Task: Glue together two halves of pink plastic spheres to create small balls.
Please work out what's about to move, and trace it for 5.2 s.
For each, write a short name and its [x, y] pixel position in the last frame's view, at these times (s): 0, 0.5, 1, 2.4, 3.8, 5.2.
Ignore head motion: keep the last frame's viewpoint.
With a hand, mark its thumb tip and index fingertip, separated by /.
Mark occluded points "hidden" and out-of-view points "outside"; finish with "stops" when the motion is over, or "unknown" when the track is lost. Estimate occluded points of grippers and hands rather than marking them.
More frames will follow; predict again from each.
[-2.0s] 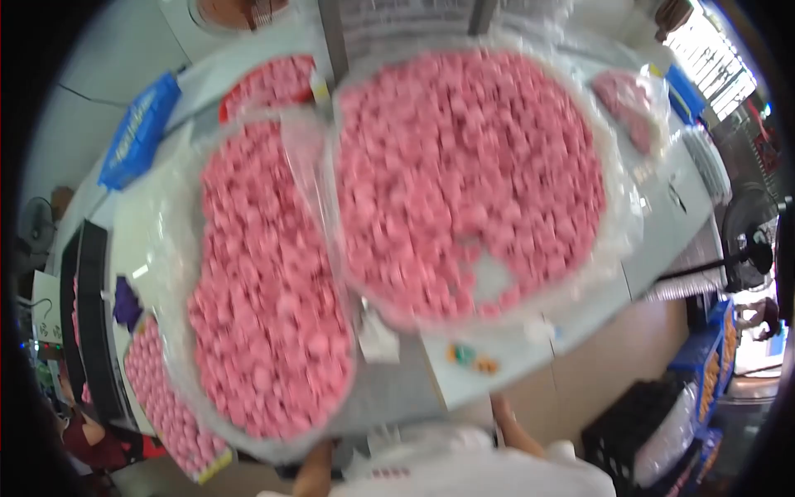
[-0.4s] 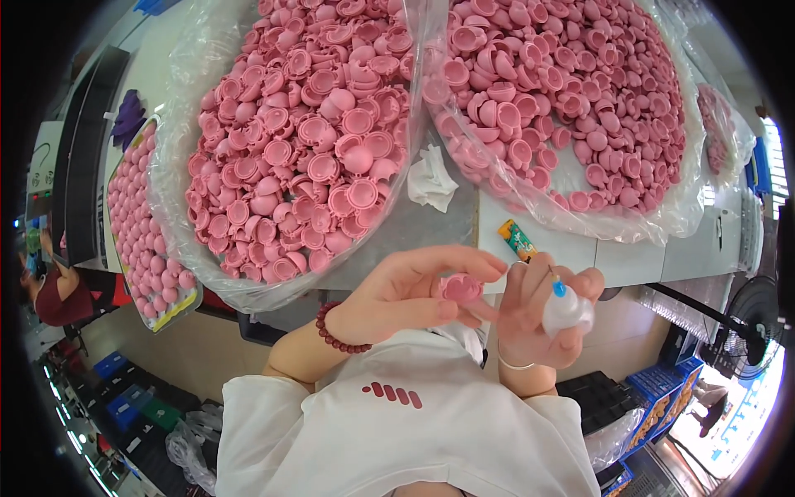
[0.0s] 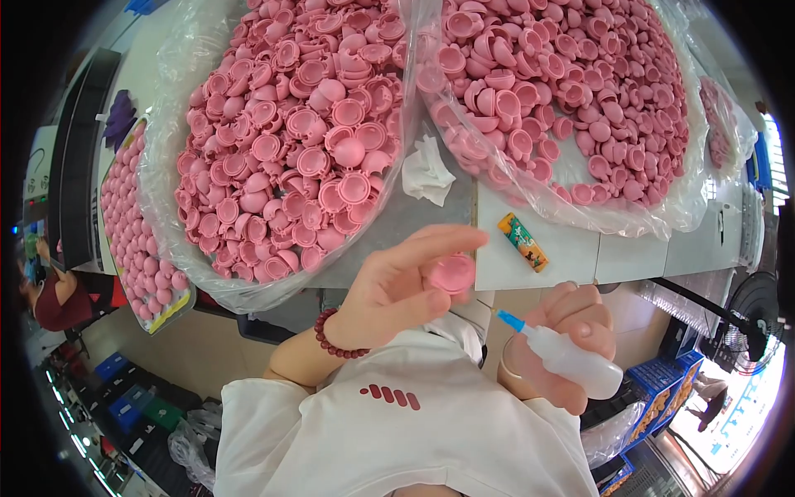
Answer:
white glue bottle with blue nozzle: [569, 358] [552, 352] [557, 344] [642, 250] [651, 255] [651, 255]
pink rimmed half sphere: [452, 273] [473, 282] [476, 282] [458, 275] [476, 278] [415, 248]
pink plain half sphere: hidden hidden hidden hidden [526, 297] [420, 248]
left hand: [451, 290]/[471, 260] [460, 317]/[464, 252] [464, 323]/[466, 257] [442, 319]/[445, 246] [467, 308]/[471, 254] [411, 275]/[433, 225]
right hand: [562, 425]/[576, 322] [557, 410]/[547, 305] [564, 404]/[554, 298] [642, 253]/[666, 257] [516, 298]/[534, 278] unknown

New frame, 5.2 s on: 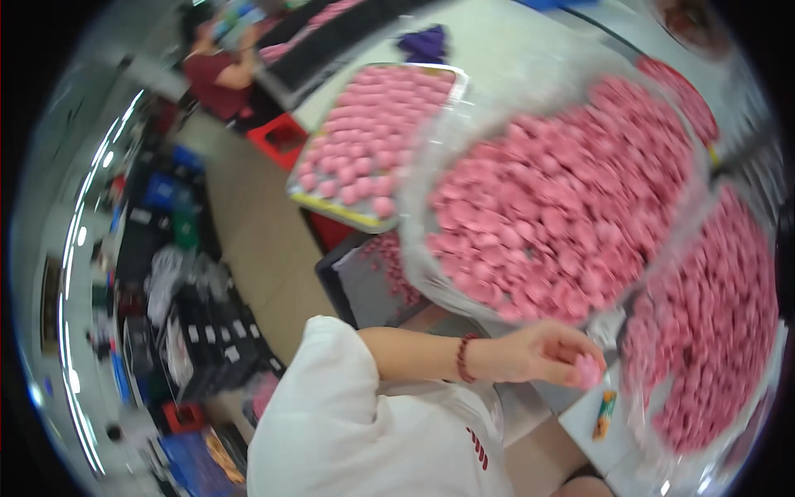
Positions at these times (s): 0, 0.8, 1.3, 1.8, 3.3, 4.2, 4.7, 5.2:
white glue bottle with blue nozzle: [657, 478] [657, 478] [648, 483] [637, 465] [645, 450] [645, 450] [645, 450] [629, 465]
crumpled white tissue: [605, 331] [605, 331] [605, 331] [605, 331] [624, 431] [607, 336] stops
pink rimmed half sphere: [586, 370] [514, 261] [561, 347] [552, 358] [575, 385] [415, 169] hidden hidden
pink plain half sphere: [589, 373] [517, 261] [562, 349] [552, 360] [574, 387] [416, 170] hidden hidden
left hand: [577, 384]/[600, 366] [483, 254]/[536, 255] [547, 380]/[573, 328] [536, 390]/[562, 339] [562, 395]/[589, 373] [425, 175]/[422, 152] [483, 229]/[484, 216] [540, 347]/[534, 343]

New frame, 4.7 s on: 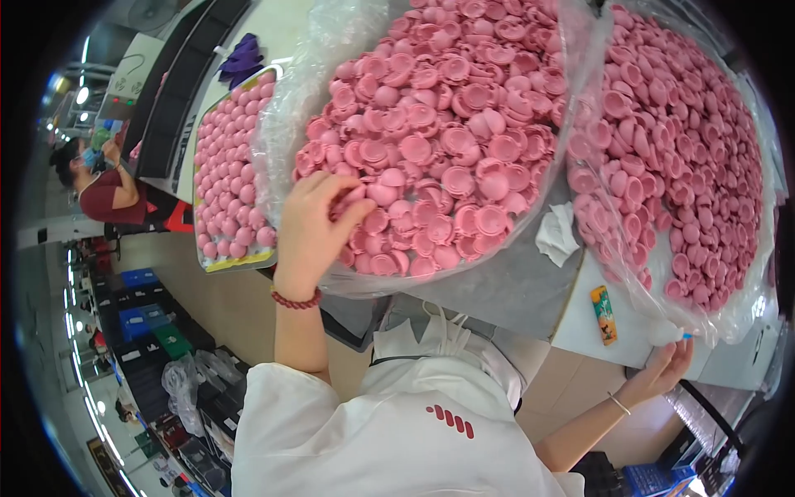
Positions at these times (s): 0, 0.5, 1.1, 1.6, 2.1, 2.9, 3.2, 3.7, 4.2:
white glue bottle with blue nozzle: [666, 333] [654, 362] [629, 422] [606, 420] [612, 412] [674, 373] [688, 351] stops
pink rimmed half sphere: hidden [450, 315] [553, 354] [555, 351] [555, 350] [543, 329] [544, 345] [534, 379] [567, 360]
left hand: [358, 201]/[353, 188] [447, 302]/[444, 298] [537, 378]/[559, 332] [533, 375]/[554, 324] [532, 377]/[554, 326] [527, 341]/[534, 300] [516, 345]/[544, 324] [520, 377]/[530, 368] [545, 362]/[583, 339]
right hand: [675, 345]/[689, 338] [644, 350]/[667, 329] [604, 474]/[641, 403] [571, 470]/[603, 391] [593, 470]/[617, 380] [677, 383]/[694, 370] [683, 353]/[698, 357] [665, 278]/[670, 258] [645, 273]/[653, 257]

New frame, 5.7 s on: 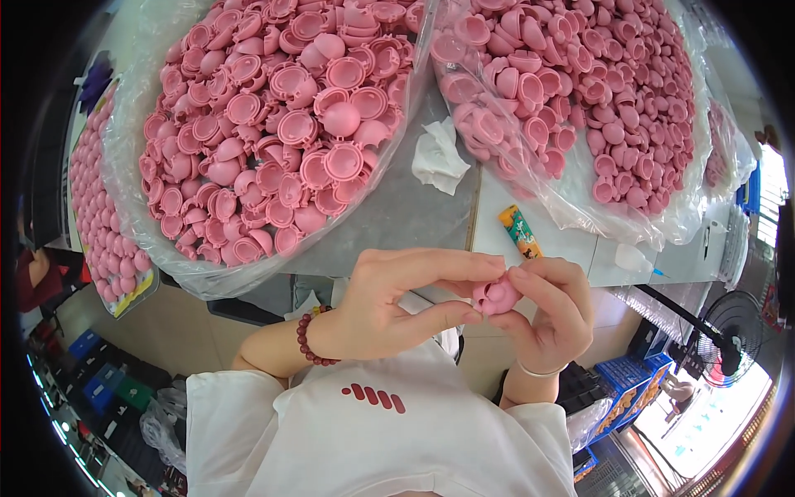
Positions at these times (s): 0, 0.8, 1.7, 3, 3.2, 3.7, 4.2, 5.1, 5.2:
white glue bottle with blue nozzle: [634, 260] [634, 260] [617, 287] [564, 357] [554, 355] [567, 352] [566, 347] [623, 265] [627, 258]
pink rimmed half sphere: [487, 297] [461, 266] [123, 217] hidden hidden hidden hidden hidden hidden
pink plain half sphere: [502, 296] [465, 272] [125, 218] hidden hidden hidden hidden hidden hidden
pink rimmed half sphere: hidden hidden hidden [464, 281] [462, 283] [462, 286] [454, 282] [428, 305] [438, 321]
left hand: [463, 311]/[488, 265] [463, 295]/[474, 243] [131, 217]/[116, 197] [456, 325]/[458, 258] [455, 330]/[457, 262] [451, 324]/[458, 262] [442, 293]/[456, 256] [403, 329]/[429, 285] [418, 348]/[448, 309]
right hand: [481, 315]/[513, 275] [633, 290]/[651, 294] [619, 288]/[626, 274] [550, 422]/[555, 309] [536, 408]/[542, 312] [557, 424]/[565, 307] [565, 416]/[565, 304] [593, 207]/[608, 193] [564, 186]/[574, 160]

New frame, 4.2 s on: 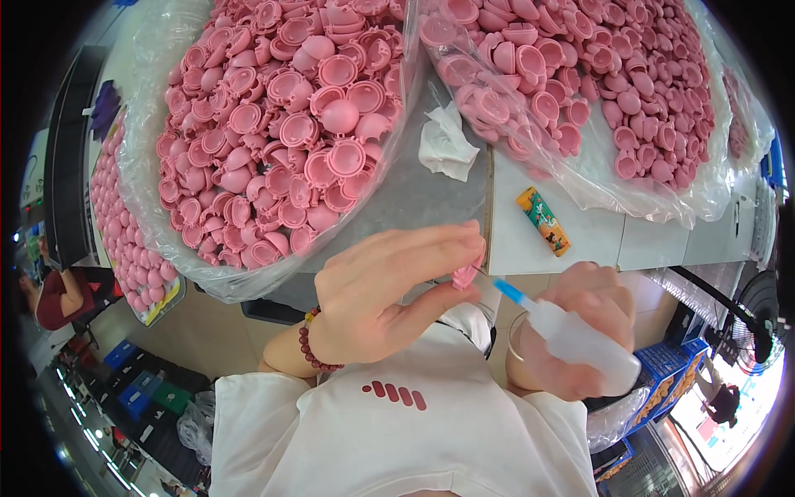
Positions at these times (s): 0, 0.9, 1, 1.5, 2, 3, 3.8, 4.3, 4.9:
white glue bottle with blue nozzle: [581, 343] [646, 247] [650, 238] [650, 238] [650, 238] [650, 238] [669, 238] [586, 260] [577, 252]
pink rimmed half sphere: [466, 273] [432, 299] [443, 316] [435, 286] [461, 266] [470, 257] [406, 276] [389, 285] hidden
pink plain half sphere: hidden hidden hidden [562, 205] [499, 220] [474, 268] [407, 282] [391, 286] hidden
left hand: [456, 285]/[464, 246] [407, 325]/[433, 278] [423, 344]/[454, 303] [396, 303]/[437, 224] [442, 308]/[456, 220] [471, 303]/[475, 228] [391, 320]/[425, 240] [360, 314]/[412, 263] [167, 205]/[151, 195]
right hand: [583, 418]/[582, 294] [615, 185]/[628, 168] [582, 164]/[588, 135] [558, 220]/[565, 177] [509, 235]/[512, 206] [494, 292]/[524, 284] [652, 228]/[658, 228] [579, 266]/[593, 232] [570, 255]/[583, 220]

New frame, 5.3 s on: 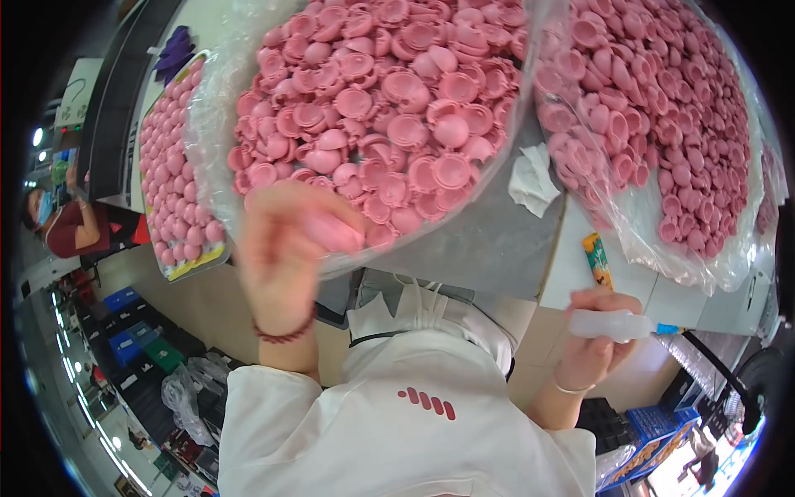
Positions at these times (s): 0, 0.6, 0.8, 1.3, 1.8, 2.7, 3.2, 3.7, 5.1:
white glue bottle with blue nozzle: [611, 324] [645, 323] [639, 350] [611, 361] [615, 352] [689, 299] stops
pink rimmed half sphere: [332, 232] [524, 285] [523, 285] [522, 284] [512, 289] [517, 274] [517, 283] [488, 276] [433, 255]
left hand: [316, 245]/[325, 204] [502, 325]/[539, 251] [504, 314]/[528, 249] [499, 312]/[520, 259] [493, 325]/[508, 263] [490, 295]/[506, 232] [496, 320]/[515, 253] [471, 306]/[489, 241] [411, 287]/[416, 213]
right hand: [606, 342]/[606, 300] [638, 366]/[654, 301] [618, 406]/[645, 322] [562, 405]/[591, 318] [597, 409]/[596, 305] [685, 298]/[700, 310] unknown

